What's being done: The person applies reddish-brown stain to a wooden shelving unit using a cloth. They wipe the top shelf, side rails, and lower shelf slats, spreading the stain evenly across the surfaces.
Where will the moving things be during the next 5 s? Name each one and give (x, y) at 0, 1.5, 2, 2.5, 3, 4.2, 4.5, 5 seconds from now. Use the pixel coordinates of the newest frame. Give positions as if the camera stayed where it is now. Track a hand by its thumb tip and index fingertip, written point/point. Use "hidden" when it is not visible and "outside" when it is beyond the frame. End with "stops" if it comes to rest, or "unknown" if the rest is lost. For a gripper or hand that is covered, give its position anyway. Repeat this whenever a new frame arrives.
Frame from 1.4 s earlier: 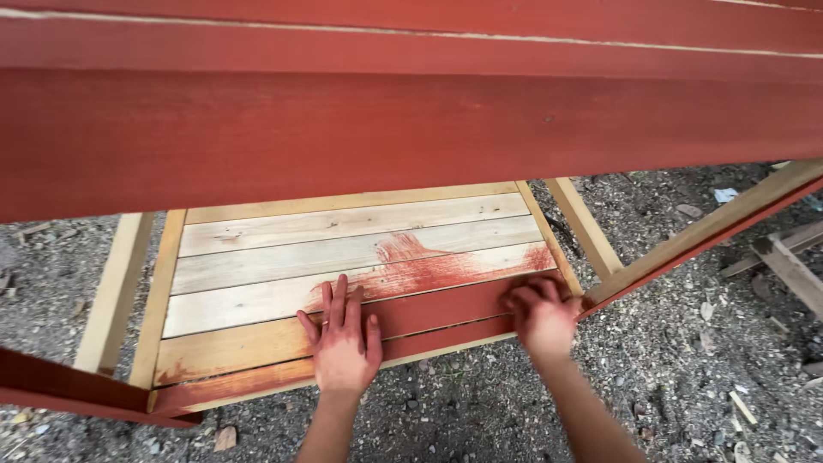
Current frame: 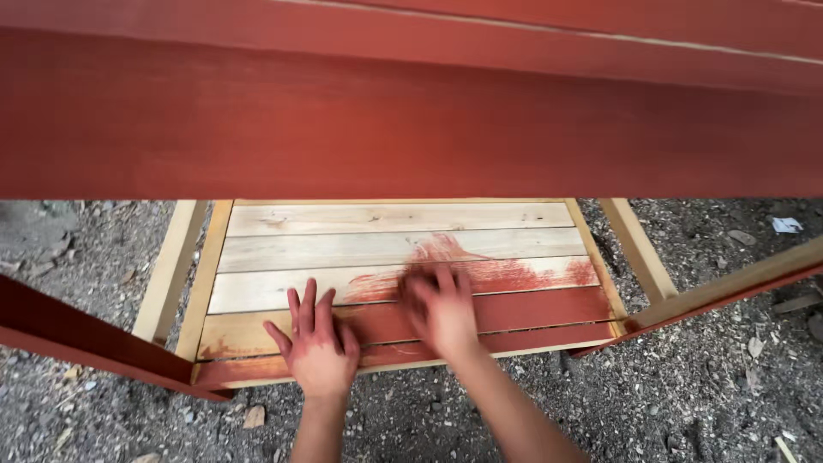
reddish-brown stained cloth: (422, 293) (393, 336) (566, 329) (564, 313) (553, 315) (596, 356) (665, 336) (720, 266)
left hand: (342, 322)/(331, 288) (372, 310)/(366, 278) (437, 327)/(433, 294) (423, 316)/(417, 286) (494, 324)/(485, 287) (565, 313)/(551, 283) (652, 304)/(631, 284) (762, 249)/(705, 221)
right hand: (409, 304)/(409, 283) (409, 359)/(401, 341) (550, 338)/(545, 321) (552, 319)/(549, 302) (541, 316)/(542, 302) (596, 321)/(588, 318) (685, 298)/(669, 289) (765, 283)/(749, 259)

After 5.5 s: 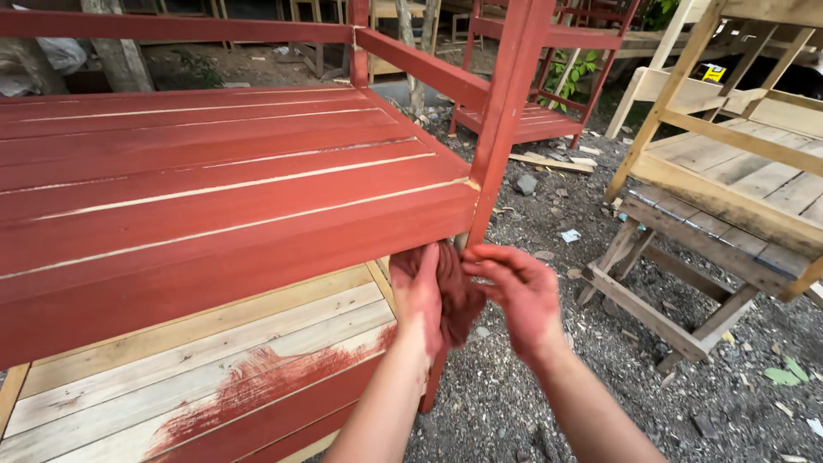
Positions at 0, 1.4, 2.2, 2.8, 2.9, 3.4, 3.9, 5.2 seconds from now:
reddish-brown stained cloth: (450, 291) (455, 269) (455, 290) (443, 324) (436, 351) (447, 306) (444, 316) (426, 375)
left hand: (438, 245)/(429, 234) (479, 261)/(440, 240) (478, 300)/(454, 261) (458, 344)/(438, 301) (449, 366)/(430, 324) (463, 311)/(443, 287) (459, 323)/(441, 304) (438, 386)/(424, 356)
right hand: (485, 269)/(477, 256) (500, 294)/(488, 286) (500, 295)/(491, 290) (507, 306)/(498, 297) (494, 311)/(485, 303) (492, 314)/(482, 306) (484, 324)/(474, 313) (470, 371)/(462, 371)

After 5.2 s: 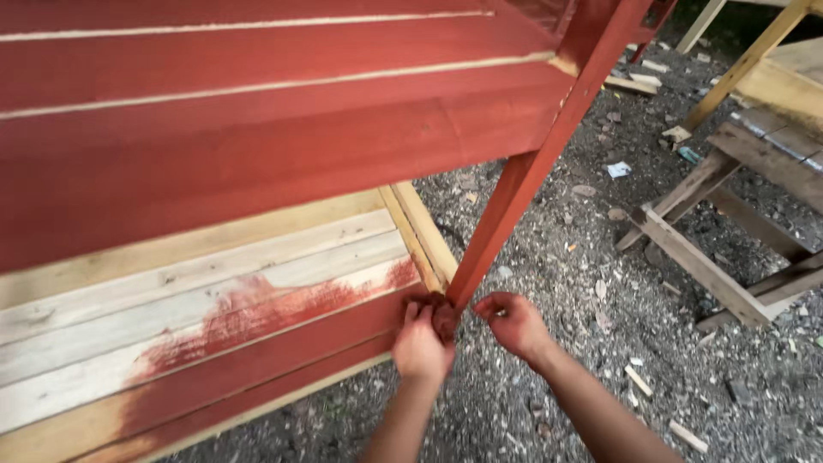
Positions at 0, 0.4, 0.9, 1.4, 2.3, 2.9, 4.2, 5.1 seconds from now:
reddish-brown stained cloth: (438, 316) (436, 344) (415, 304) (410, 318) (407, 317) (344, 345) (149, 380) (228, 350)
left hand: (451, 329)/(439, 296) (441, 368)/(441, 340) (437, 315)/(428, 281) (436, 351)/(433, 329) (438, 346)/(434, 333) (377, 317)/(374, 306) (41, 462)/(53, 399) (40, 413)/(50, 385)
right hand: (487, 314)/(478, 313) (500, 318)/(478, 318) (506, 330)/(493, 329) (485, 329)/(474, 329) (476, 338)/(466, 336) (411, 305)/(407, 315) (131, 461)/(149, 352) (224, 408)/(227, 345)

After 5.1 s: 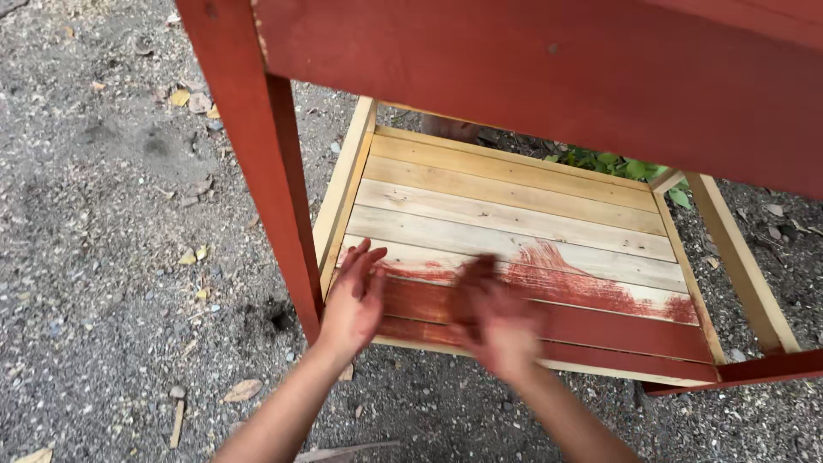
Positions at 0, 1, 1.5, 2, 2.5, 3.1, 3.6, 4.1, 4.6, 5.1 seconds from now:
reddish-brown stained cloth: (477, 291) (403, 307) (581, 337) (526, 336) (530, 340) (556, 329) (350, 276) (349, 276) (358, 307) (363, 308)
left hand: (378, 270)/(380, 252) (382, 261)/(382, 238) (430, 279)/(426, 255) (430, 297)/(430, 274) (425, 292)/(423, 267) (385, 311)/(395, 291) (339, 344)/(343, 322) (332, 357)/(341, 345) stops
right hand: (456, 335)/(476, 286) (355, 342)/(363, 295) (573, 387)/(562, 347) (516, 386)/(507, 346) (527, 390)/(512, 352) (536, 363)/(534, 332) (352, 318)/(339, 267) (348, 302)/(337, 289) (356, 336)/(336, 305) (346, 338)/(332, 298)

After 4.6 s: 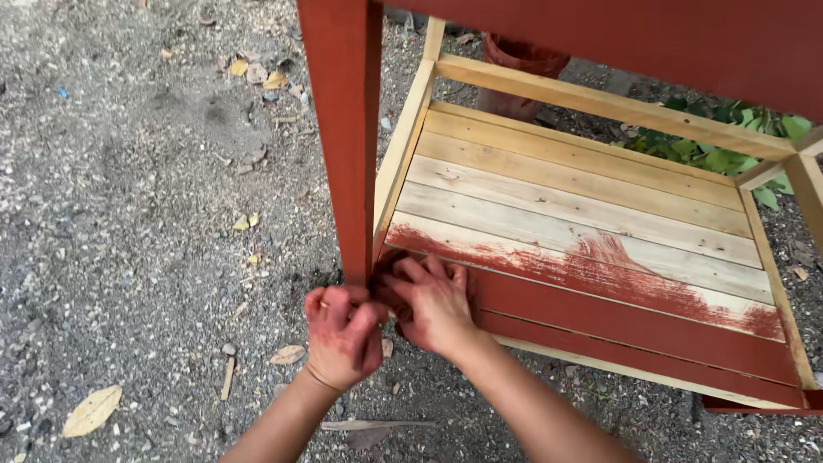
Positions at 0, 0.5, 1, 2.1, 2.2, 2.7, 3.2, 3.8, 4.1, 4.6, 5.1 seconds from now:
reddish-brown stained cloth: (401, 286) (407, 287) (428, 311) (465, 255) (463, 246) (658, 298) (454, 241) (582, 261) (590, 287) (538, 248) (548, 265)
left hand: (373, 324)/(385, 317) (373, 327)/(384, 318) (388, 329)/(398, 321) (453, 253)/(437, 210) (444, 251)/(428, 210) (432, 267)/(426, 227) (442, 271)/(433, 228) (476, 282)/(468, 242) (477, 282)/(470, 242) (472, 281)/(471, 242) (467, 272)/(463, 239)
right hand: (398, 315)/(380, 282) (388, 315)/(376, 274) (420, 343)/(399, 304) (458, 258)/(457, 239) (419, 251)/(416, 231) (634, 294)/(645, 276) (450, 257)/(447, 241) (563, 268)/(575, 256) (561, 281)/(571, 271) (527, 264)/(532, 248) (526, 272)/(533, 253)

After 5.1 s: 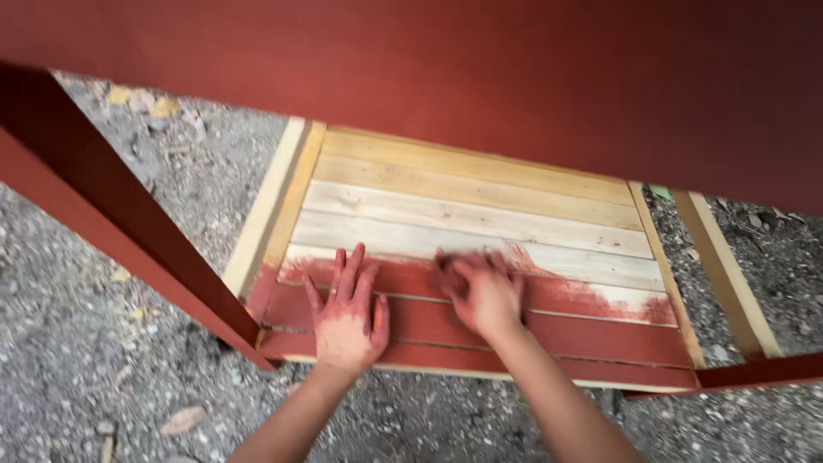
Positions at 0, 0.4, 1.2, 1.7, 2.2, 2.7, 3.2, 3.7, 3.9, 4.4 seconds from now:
reddish-brown stained cloth: (465, 278) (452, 247) (346, 229) (329, 228) (327, 241) (324, 252) (322, 238) (365, 239) (326, 222) (359, 242)
left hand: (381, 298)/(374, 263) (377, 297)/(374, 262) (332, 293)/(293, 253) (326, 297)/(280, 261) (322, 296)/(278, 260) (313, 296)/(273, 260) (319, 292)/(275, 255) (327, 290)/(294, 249) (323, 289)/(287, 248) (334, 286)/(304, 246)
right hand: (446, 288)/(450, 268) (434, 237)/(445, 225) (329, 254)/(320, 220) (315, 263)/(298, 239) (312, 263)/(299, 245) (307, 277)/(292, 261) (297, 251)/(288, 238) (343, 252)/(329, 221) (304, 233)/(294, 215) (343, 248)/(333, 222)

